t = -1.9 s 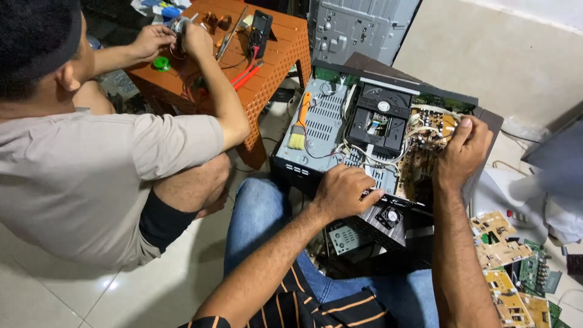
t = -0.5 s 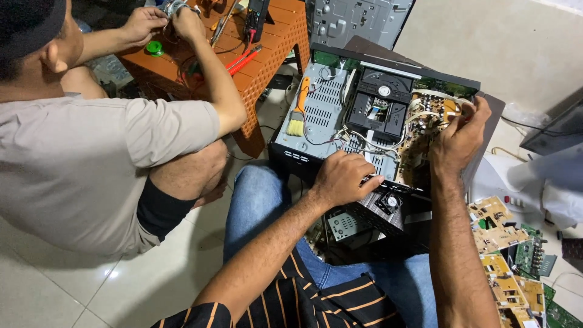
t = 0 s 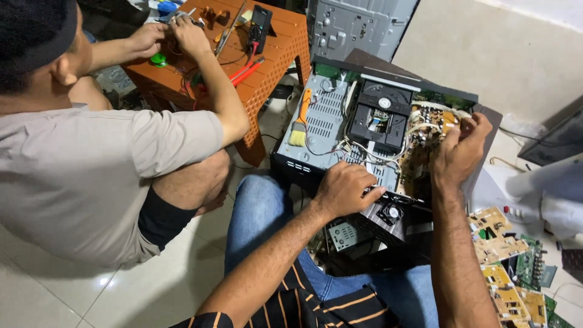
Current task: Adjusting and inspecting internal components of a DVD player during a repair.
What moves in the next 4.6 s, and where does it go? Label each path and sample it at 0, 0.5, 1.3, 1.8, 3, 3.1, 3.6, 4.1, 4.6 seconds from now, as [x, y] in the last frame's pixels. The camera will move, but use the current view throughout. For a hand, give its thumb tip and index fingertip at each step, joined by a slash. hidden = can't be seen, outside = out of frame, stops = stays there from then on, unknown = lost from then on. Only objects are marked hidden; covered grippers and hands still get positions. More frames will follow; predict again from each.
red-handled screwdriver: hidden hidden hidden hidden [471, 123] [472, 123] [456, 128] stops
right hand: [459, 128]/[475, 113] [458, 123]/[467, 115] [463, 124]/[470, 111] [466, 125]/[469, 112] [470, 119]/[462, 122] [466, 117]/[461, 120] [470, 121]/[465, 121] [476, 125]/[458, 123] [480, 124]/[456, 122]

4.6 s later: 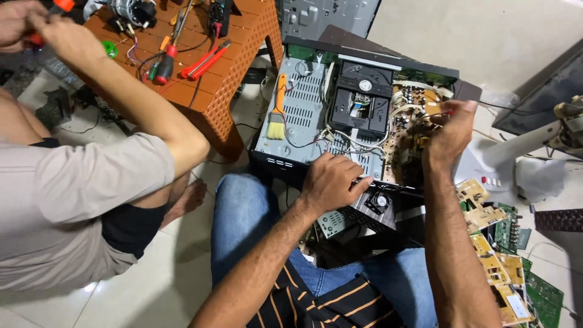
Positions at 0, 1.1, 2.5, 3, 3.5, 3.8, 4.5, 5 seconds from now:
red-handled screwdriver: [441, 114] [442, 121] [456, 133] [444, 134] [446, 131] [480, 145] [466, 214] [443, 207]
right hand: [470, 109]/[443, 106] [474, 100]/[446, 111] [499, 118]/[471, 123] [447, 139]/[452, 130] [444, 137]/[443, 134] [475, 139]/[478, 133] [461, 210]/[460, 212] [432, 222]/[434, 216]

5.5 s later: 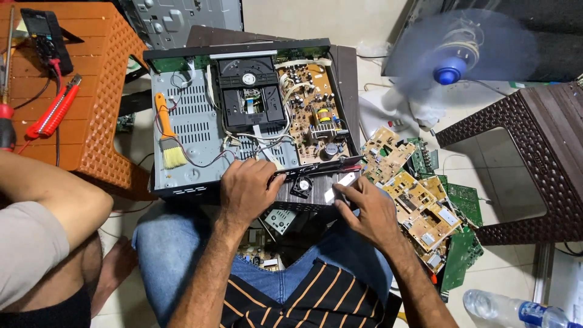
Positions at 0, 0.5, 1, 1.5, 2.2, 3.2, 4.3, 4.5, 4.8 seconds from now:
flat metal blade: [339, 188] [344, 199] [358, 222] [365, 206] [372, 179] [333, 106] [326, 109] stops
left hand: [283, 175]/[270, 175] [283, 176]/[270, 177] [279, 174]/[270, 178] [278, 178]/[271, 177] [290, 182]/[279, 166] [285, 178]/[277, 171] stops
right hand: [339, 200]/[337, 187] [342, 210]/[343, 204] [359, 220]/[358, 222] [367, 209]/[365, 202] [381, 186]/[369, 180] [339, 107]/[337, 104] [334, 108]/[332, 107] stops

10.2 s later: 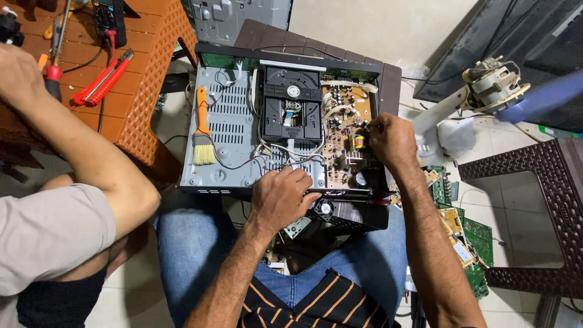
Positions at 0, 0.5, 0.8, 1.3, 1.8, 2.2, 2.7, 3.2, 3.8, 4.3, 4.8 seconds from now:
flat metal blade: [363, 128] [366, 128] [368, 127] [366, 126] [366, 128] [365, 131] [373, 131] [356, 139] stops
open DVD player: [284, 124] [286, 123] [285, 123] [286, 123] [290, 124] [289, 124] [293, 126] stops
right hand: [374, 132]/[370, 128] [375, 133]/[373, 129] [376, 131]/[374, 127] [374, 129]/[369, 125] [373, 132]/[369, 129] [374, 133]/[370, 132] [377, 134]/[381, 123] [362, 144]/[362, 130] [361, 146]/[361, 130] [356, 149]/[356, 135] [357, 151]/[357, 137]

